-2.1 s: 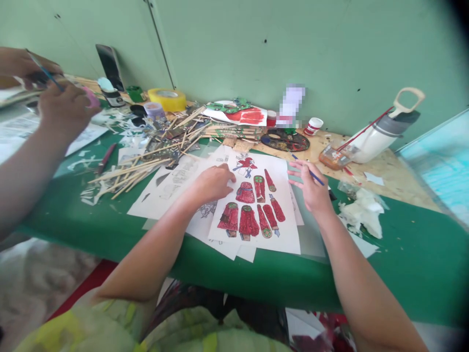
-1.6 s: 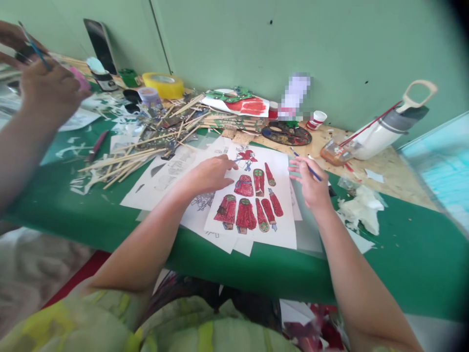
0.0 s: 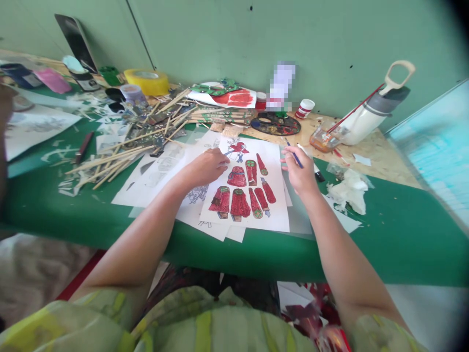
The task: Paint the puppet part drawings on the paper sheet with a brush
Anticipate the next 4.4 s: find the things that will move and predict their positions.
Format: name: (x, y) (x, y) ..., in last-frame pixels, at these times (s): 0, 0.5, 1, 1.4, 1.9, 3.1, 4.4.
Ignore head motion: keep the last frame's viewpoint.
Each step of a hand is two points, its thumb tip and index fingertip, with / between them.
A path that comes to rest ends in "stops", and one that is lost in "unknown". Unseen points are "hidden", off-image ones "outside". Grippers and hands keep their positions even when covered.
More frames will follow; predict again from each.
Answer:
thin blue paintbrush: (295, 154) (291, 157) (290, 156) (288, 157) (290, 157) (314, 151) (300, 144)
left hand: (227, 165)/(229, 165) (225, 163)/(228, 166) (224, 162)/(225, 168) (224, 167)/(227, 171) (222, 175)/(223, 175) (226, 176)/(221, 177) (220, 167)/(218, 177)
right hand: (286, 152)/(282, 151) (285, 154)/(279, 152) (284, 154)/(278, 152) (281, 156)/(276, 153) (285, 155)/(281, 152) (309, 140)/(303, 142) (314, 132)/(304, 143)

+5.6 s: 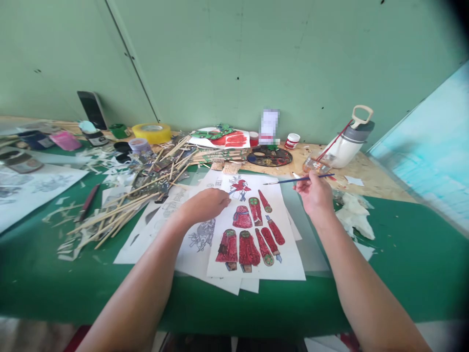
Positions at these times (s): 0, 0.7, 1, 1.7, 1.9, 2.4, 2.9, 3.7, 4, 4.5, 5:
thin blue paintbrush: (299, 179) (295, 180) (297, 177) (301, 176) (301, 177) (308, 173) (308, 172) (312, 174) (316, 170) stops
right hand: (310, 167)/(304, 178) (301, 169)/(296, 178) (306, 167)/(297, 176) (303, 167)/(302, 176) (305, 168)/(303, 176) (312, 162)/(308, 172) (315, 161)/(308, 171) (323, 159)/(316, 174) (326, 160)/(314, 168) (331, 160)/(313, 157) (327, 161)/(313, 162)

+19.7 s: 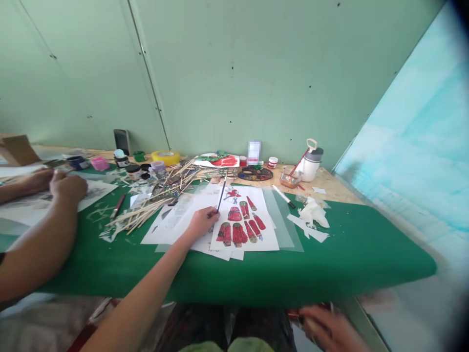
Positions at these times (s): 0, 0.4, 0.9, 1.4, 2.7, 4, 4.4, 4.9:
thin blue paintbrush: (221, 195) (221, 195) (231, 190) (281, 168) (260, 182) (256, 185) stops
left hand: (219, 216)/(217, 217) (219, 215)/(217, 217) (219, 215)/(218, 217) (223, 191)/(222, 195) (222, 207)/(225, 205) stops
right hand: (301, 298)/(291, 296) (235, 209)/(224, 201) (234, 191)/(229, 190) (273, 162)/(270, 167) (253, 181)/(252, 183) (250, 183)/(249, 189) stops

